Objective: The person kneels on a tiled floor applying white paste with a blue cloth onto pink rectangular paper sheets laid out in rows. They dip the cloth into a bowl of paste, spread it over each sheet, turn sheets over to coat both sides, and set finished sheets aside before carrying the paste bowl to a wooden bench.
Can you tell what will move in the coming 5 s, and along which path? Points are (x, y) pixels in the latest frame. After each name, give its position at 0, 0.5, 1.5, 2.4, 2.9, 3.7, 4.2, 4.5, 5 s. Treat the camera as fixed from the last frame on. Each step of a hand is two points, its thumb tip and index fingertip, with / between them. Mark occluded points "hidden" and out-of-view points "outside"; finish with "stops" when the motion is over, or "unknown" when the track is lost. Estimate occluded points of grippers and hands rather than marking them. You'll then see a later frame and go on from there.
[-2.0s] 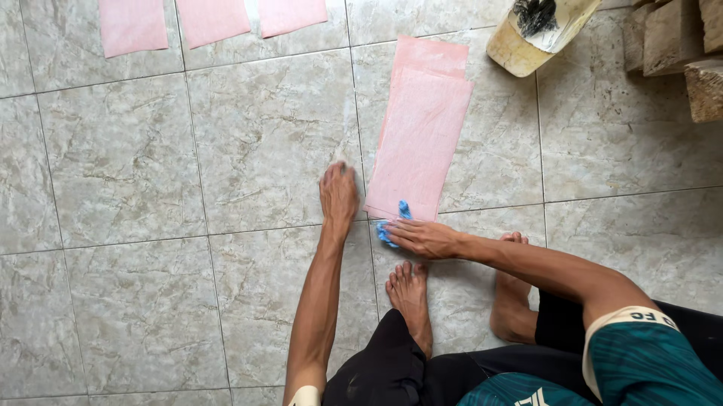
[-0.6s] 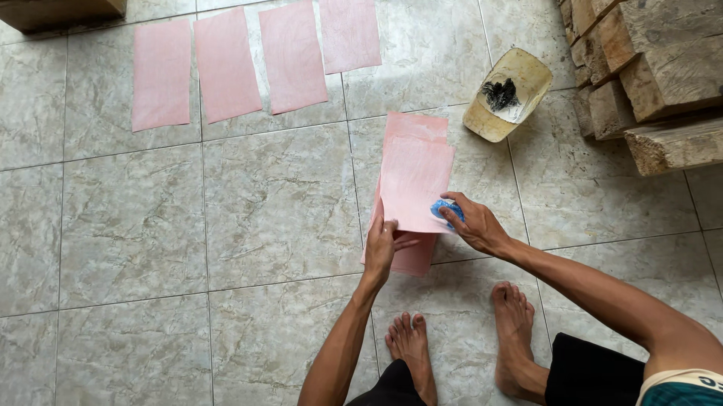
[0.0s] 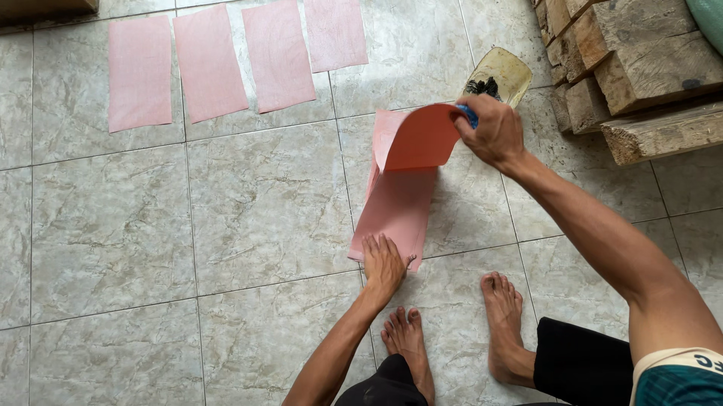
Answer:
blue cloth: (467, 114) outside (448, 210) (448, 206) (447, 209) (511, 86) (492, 85) (479, 105) (471, 108)
pink paper sheet: (418, 138) (449, 14) outside outside outside (416, 12) stops
left hand: (413, 257)/(388, 237) (418, 251)/(397, 234) outside (398, 51)/(392, 52) (398, 51)/(400, 62) (380, 211)/(353, 192) (377, 213)/(362, 204) (379, 215)/(366, 205) (383, 169)/(364, 169)
right hand: (455, 114)/(459, 113) outside (451, 191)/(442, 204) (442, 196)/(438, 206) (439, 199)/(435, 208) (481, 110)/(512, 65) (491, 88)/(507, 63) (471, 108)/(472, 93) (467, 109)/(474, 108)

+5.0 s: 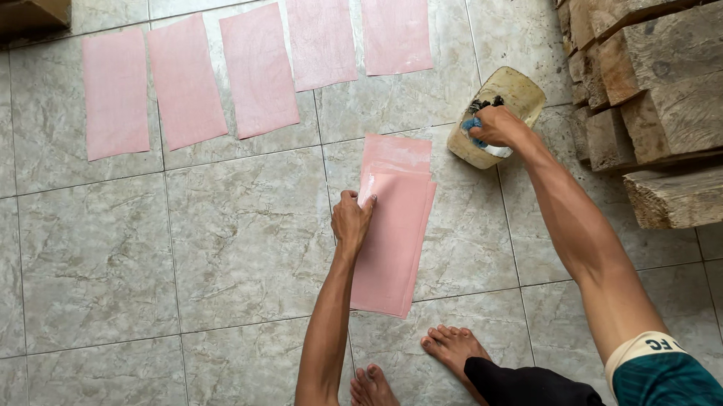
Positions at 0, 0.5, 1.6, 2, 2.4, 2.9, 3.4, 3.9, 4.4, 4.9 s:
blue cloth: (474, 131) (485, 127) (489, 110) (502, 108) (381, 229) (374, 247) (368, 224) (391, 263) (393, 265) (410, 247)
left hand: (373, 199)/(354, 197) (374, 183)/(366, 184) (361, 236)/(349, 215) (357, 229)/(354, 209) (370, 261)/(362, 230) (371, 263)/(359, 234) (372, 266)/(360, 236) (370, 265)/(359, 230) (362, 268)/(340, 235) (362, 270)/(363, 231)
right hand: (469, 132)/(478, 129) (470, 132)/(478, 137) (482, 110)/(490, 109) (490, 110)/(491, 107) (383, 248)/(378, 226) (386, 257)/(373, 240) (377, 234)/(365, 217) (402, 269)/(390, 250) (399, 277)/(387, 261) (417, 261)/(406, 244)

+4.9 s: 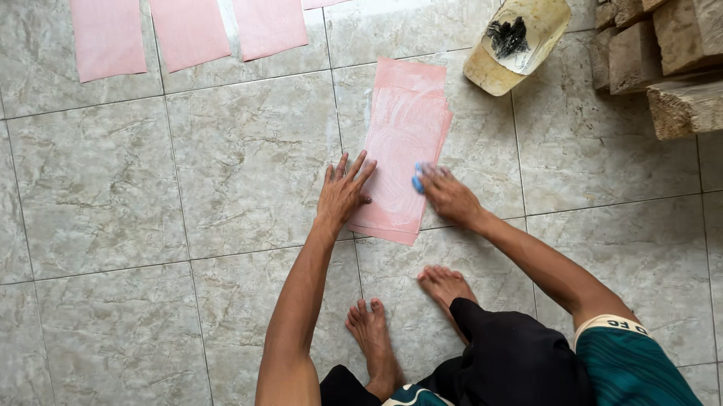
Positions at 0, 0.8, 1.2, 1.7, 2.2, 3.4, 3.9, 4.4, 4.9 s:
blue cloth: (419, 178) (386, 208) (388, 215) (433, 166) (369, 135) (402, 98) (422, 115) (436, 221) (464, 219)
pink paper sheet: (399, 160) (399, 160) (399, 160) (399, 160) (399, 160) (399, 160) (399, 160) (401, 161) (382, 78)
left hand: (370, 203)/(373, 162) (356, 168)/(371, 149) (354, 165)/(369, 148) (357, 191)/(371, 153) (365, 229)/(349, 216) (361, 224)/(356, 219) (364, 227)/(353, 218) (377, 219)/(363, 221) (286, 78)/(303, 97)
right hand: (426, 192)/(415, 175) (387, 218)/(377, 200) (386, 225)/(376, 206) (433, 187)/(433, 170) (381, 140)/(368, 126) (400, 103)/(399, 82) (420, 129)/(414, 111) (444, 235)/(440, 218) (470, 224)/(470, 212)

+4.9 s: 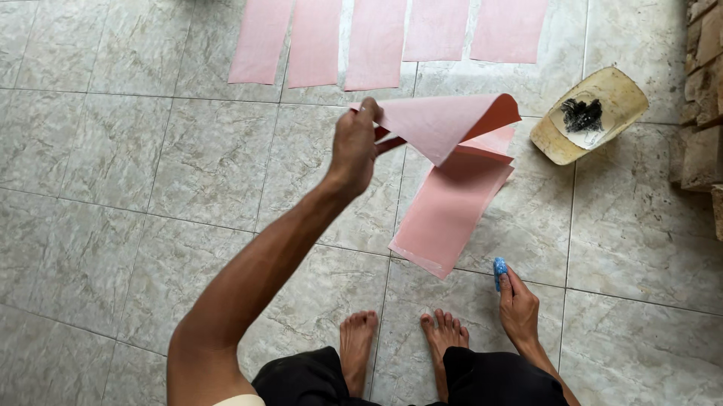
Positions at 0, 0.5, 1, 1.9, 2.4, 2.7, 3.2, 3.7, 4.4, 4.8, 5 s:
blue cloth: (499, 271) (473, 252) (473, 260) (597, 127) (578, 124) (569, 122) (549, 128) (471, 176) (424, 203) (441, 219) (477, 181)
pink paper sheet: (446, 122) (227, 12) (292, 143) stops
left hand: (370, 105)/(378, 121) (198, 29)/(207, 35) (284, 180)/(278, 178) (358, 212)/(361, 197) (429, 214)/(417, 198) (427, 215)/(415, 204) (420, 218)/(419, 196) (419, 230)/(419, 198) (419, 228)/(415, 204) (418, 230)/(416, 203) (407, 232)/(414, 207)
right hand: (503, 276)/(507, 266) (474, 255)/(481, 244) (473, 262)/(481, 253) (594, 119)/(601, 113) (558, 133)/(547, 124) (575, 116)/(573, 109) (553, 123)/(552, 121) (464, 185)/(471, 169) (427, 215)/(425, 195) (452, 221)/(451, 200) (476, 195)/(479, 174)

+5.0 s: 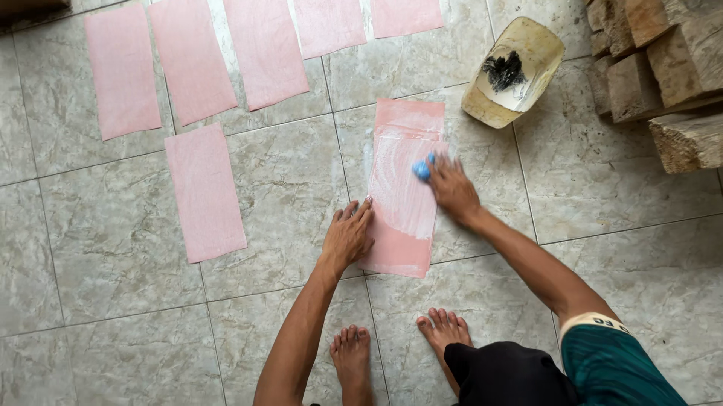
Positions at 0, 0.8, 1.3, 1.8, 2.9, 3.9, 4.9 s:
blue cloth: (424, 168) (397, 273) (367, 217) (363, 235) (419, 168) (413, 141) (415, 277)
left hand: (372, 241)/(370, 213) (360, 221)/(374, 204) (369, 237)/(359, 207) (356, 196)/(369, 172) (380, 269)/(357, 261) (376, 265)/(366, 267) (376, 266)/(360, 262)
right hand: (427, 183)/(423, 160) (408, 274)/(396, 256) (375, 230)/(365, 210) (378, 248)/(369, 227) (425, 181)/(425, 160) (419, 153)/(418, 131) (429, 283)/(412, 268)

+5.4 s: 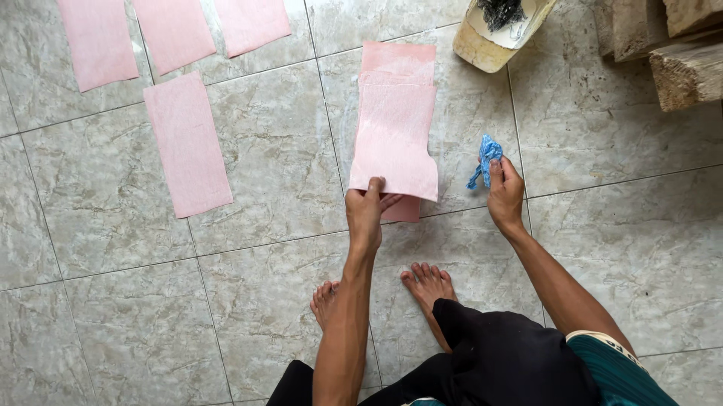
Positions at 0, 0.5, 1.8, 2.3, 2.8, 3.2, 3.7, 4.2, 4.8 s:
blue cloth: (488, 158) (487, 171) (401, 172) (409, 172) (410, 172) (407, 173) (409, 171) (487, 73) (478, 28)
pink paper sheet: (395, 141) (320, 63) (12, 69) (96, 162) (124, 169) (126, 169) (117, 171) stops
pink paper sheet: hidden (379, 179) (381, 158) stops
left hand: (377, 180)/(384, 183) (288, 50)/(303, 67) outside (94, 220)/(103, 216) (121, 217)/(121, 218) (137, 225)/(145, 223) (192, 167)/(180, 161) (371, 174)/(346, 159) (368, 166)/(346, 155)
right hand: (494, 160)/(483, 157) (491, 170)/(485, 162) (407, 175)/(410, 165) (411, 175)/(415, 162) (412, 175)/(416, 164) (409, 177)/(413, 165) (410, 172)/(410, 156) (495, 65)/(497, 52) (486, 26)/(475, 11)

